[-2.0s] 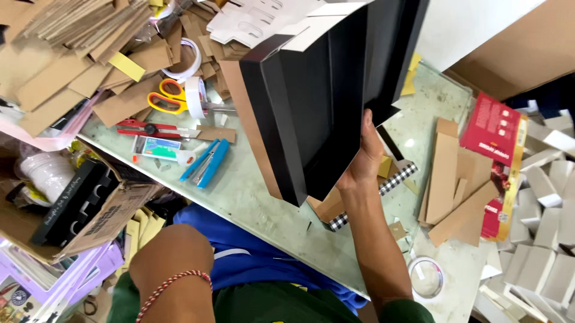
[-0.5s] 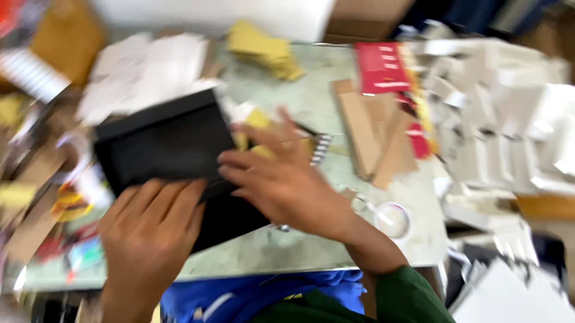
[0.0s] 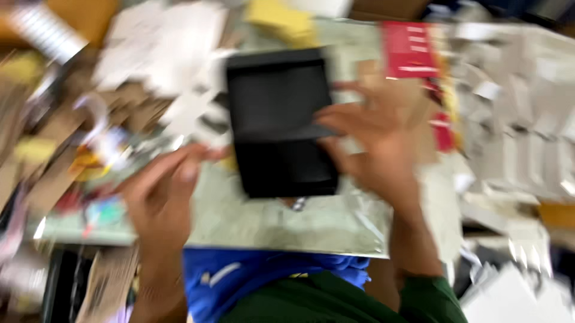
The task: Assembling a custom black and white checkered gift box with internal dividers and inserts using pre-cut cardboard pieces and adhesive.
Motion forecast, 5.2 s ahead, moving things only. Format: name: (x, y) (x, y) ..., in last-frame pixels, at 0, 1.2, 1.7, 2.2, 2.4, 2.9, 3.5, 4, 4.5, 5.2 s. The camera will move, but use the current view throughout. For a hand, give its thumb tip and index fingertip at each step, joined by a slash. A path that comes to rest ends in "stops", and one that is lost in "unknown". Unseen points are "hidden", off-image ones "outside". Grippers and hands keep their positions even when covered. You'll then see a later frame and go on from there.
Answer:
black two-compartment tray insert: (281, 126) (297, 122) (321, 92) (258, 119) (238, 130) (135, 176) (179, 162) (191, 156) (198, 160) (198, 160)
checkered gift box with white cut-out flap: (247, 157) (247, 157) (247, 157) (247, 157) (247, 157) (296, 146) (300, 153) (305, 149) (308, 147) (306, 140)
yellow divider strip: (311, 130) (311, 130) (311, 130) (311, 130) (311, 130) (311, 128) (282, 136) (284, 134) (285, 133) (289, 124)
left hand: (203, 158)/(207, 148) (137, 180)/(205, 173) (177, 173)/(188, 184) (217, 152)/(208, 126) (196, 143)/(192, 127) (105, 225)/(89, 210) (150, 186)/(140, 166) (170, 176)/(141, 165) (165, 221)/(152, 215) (301, 187)/(307, 175)
right hand: (316, 138)/(316, 130) (319, 124)/(324, 114) (350, 98)/(355, 90) (286, 130)/(290, 122) (300, 135)/(307, 112) (346, 143)/(357, 114) (309, 107)/(287, 90) (357, 182)/(349, 177) (343, 184)/(338, 179) (330, 174)/(330, 177)

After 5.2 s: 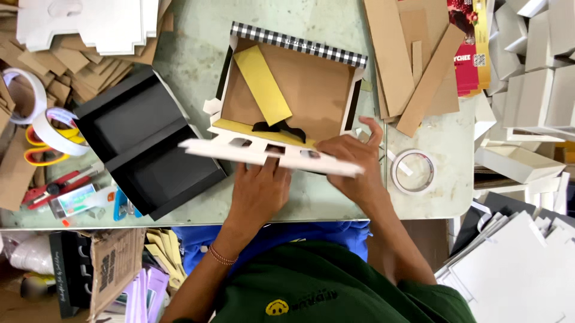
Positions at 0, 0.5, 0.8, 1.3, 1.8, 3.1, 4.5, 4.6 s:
checkered gift box with white cut-out flap: (287, 103) (286, 103) (283, 111) (283, 110) (279, 110) (274, 117) (285, 125) (285, 125)
yellow divider strip: (262, 85) (264, 92) (255, 108) (254, 109) (274, 99) (280, 105) (294, 109) (294, 109)
left hand: (285, 161)/(291, 148) (280, 169)/(282, 159) (278, 163)/(270, 157) (272, 167)/(272, 163) (280, 171)/(279, 172) (293, 176)/(292, 174) (189, 197)/(194, 188) (210, 194)/(214, 182)
right hand: (317, 146)/(318, 150) (321, 140)/(317, 150) (321, 148)/(317, 154) (299, 129)/(274, 127) (288, 128)/(274, 123) (289, 140)/(269, 142) (363, 145)/(360, 142) (371, 141)/(370, 136)

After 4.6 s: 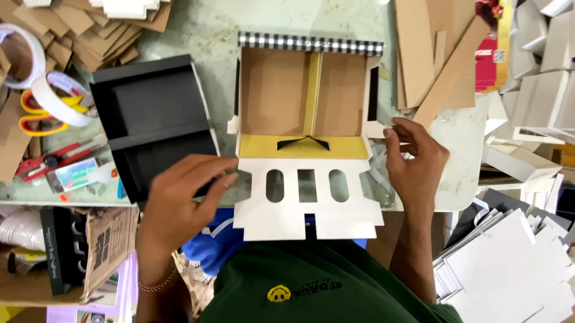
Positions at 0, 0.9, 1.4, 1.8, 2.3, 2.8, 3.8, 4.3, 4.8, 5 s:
checkered gift box with white cut-out flap: (307, 109) (303, 111) (304, 113) (304, 113) (303, 113) (305, 113) (295, 101) stops
yellow divider strip: (313, 93) (312, 90) (305, 91) (310, 92) (307, 93) (308, 93) (296, 89) stops
left hand: (227, 177)/(232, 165) (320, 114)/(295, 128) (305, 110)/(292, 124) (306, 111)/(295, 123) (306, 114)/(292, 124) (315, 111)/(287, 128) (284, 184)/(289, 173) (307, 168)/(300, 158) (308, 171)/(297, 162) (307, 172)/(296, 163)
right hand: (390, 132)/(389, 127) (339, 176)/(330, 169) (341, 174)/(332, 172) (340, 173)/(332, 171) (341, 170)/(331, 169) (334, 164)/(330, 162) (326, 148)/(296, 131) (331, 149)/(293, 130) (328, 148)/(297, 129) (323, 148)/(306, 132)

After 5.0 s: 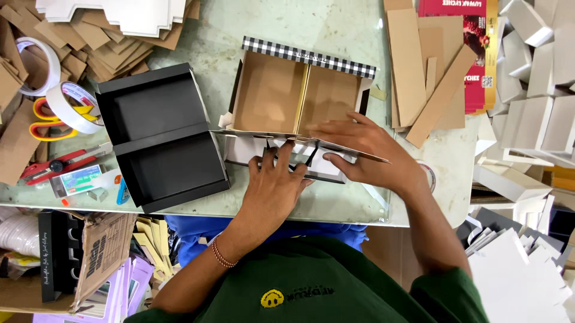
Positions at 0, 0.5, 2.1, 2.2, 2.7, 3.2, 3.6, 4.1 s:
checkered gift box with white cut-out flap: (299, 108) (299, 116) (299, 128) stops
brown cardboard strip: hidden hidden outside outside outside (29, 202) (274, 185) (216, 148)
brown cardboard strip: hidden hidden hidden hidden outside (65, 144) (337, 141) (337, 112)
left hand: (309, 179)/(298, 170) (316, 196)/(311, 184) outside outside outside (51, 226)/(75, 192) (300, 200)/(291, 153) (260, 143)/(257, 103)
right hand: (325, 155)/(310, 140) (334, 158)/(325, 156) unknown

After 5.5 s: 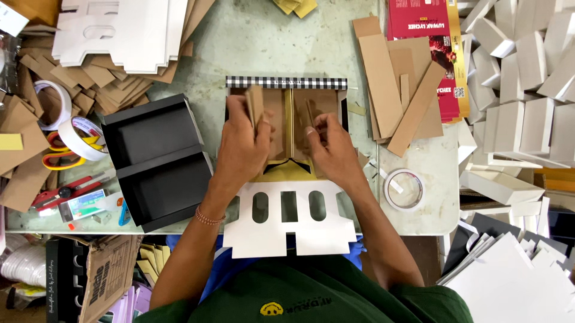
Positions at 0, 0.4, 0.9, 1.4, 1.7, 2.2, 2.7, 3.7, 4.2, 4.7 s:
black two-compartment tray insert: (160, 162) (160, 162) (160, 162) (160, 162) (160, 162) (160, 162) (160, 162) (265, 118) (303, 138) (302, 132)
checkered gift box with white cut-out flap: (287, 144) (287, 144) (287, 144) (287, 144) (287, 144) (283, 130) (280, 134) (294, 170) (287, 144) (290, 145)
brown cardboard strip: (255, 108) (278, 112) (284, 121) (287, 120) (286, 119) (277, 115) (275, 119) hidden hidden hidden
brown cardboard strip: (310, 117) (300, 112) (296, 120) (292, 120) (290, 119) (282, 114) (280, 117) hidden hidden hidden
left hand: (263, 120)/(254, 100) (279, 125)/(264, 122) (279, 163)/(271, 133) (283, 154)/(285, 117) (283, 155)/(287, 113) (279, 155)/(281, 146) (202, 170)/(209, 150) (211, 133)/(244, 131) (280, 131)/(307, 128) (288, 189)/(299, 149)
right hand: (307, 130)/(311, 127) (303, 114)/(307, 117) (300, 163)/(301, 120) (295, 158)/(293, 119) (292, 156)/(294, 120) (285, 159)/(276, 134) (282, 155)/(280, 141) (297, 155)/(299, 144) (317, 155)/(321, 156) (293, 171)/(301, 170)

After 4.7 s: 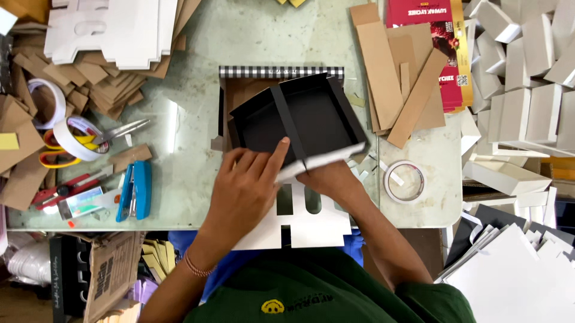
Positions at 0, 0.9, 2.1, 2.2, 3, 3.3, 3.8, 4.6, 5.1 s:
black two-compartment tray insert: (292, 126) (304, 119) (294, 126) (292, 126) (286, 129) (285, 130) (280, 129) (267, 134) (266, 137)
checkered gift box with white cut-out flap: (282, 139) (281, 143) (281, 140) (282, 140) (278, 134) (278, 134) (278, 134) (267, 136) (266, 138)
yellow divider strip: hidden (284, 92) (288, 92) (289, 92) (282, 85) (282, 85) (282, 85) (260, 87) (259, 88)
brown cardboard strip: hidden hidden (286, 92) (287, 92) (280, 85) (280, 85) (280, 85) (258, 87) (257, 88)
brown cardboard strip: hidden hidden (291, 92) (291, 92) (284, 85) (284, 85) (284, 85) (263, 87) (262, 88)
left hand: (280, 184)/(288, 143) (258, 154)/(299, 124) (240, 156)/(286, 132) (238, 156)/(283, 133) (246, 168)/(275, 138) (244, 167)/(274, 139) (248, 172)/(265, 144) (224, 138)/(205, 118) (230, 158)/(218, 127)
right hand: (286, 165)/(295, 164) (284, 152)/(285, 141) (287, 156)/(293, 136) (286, 156)/(293, 138) (305, 194)/(328, 192) (376, 172)/(363, 156) (345, 139)/(349, 108) (326, 142)/(336, 102) (323, 165)/(332, 99)

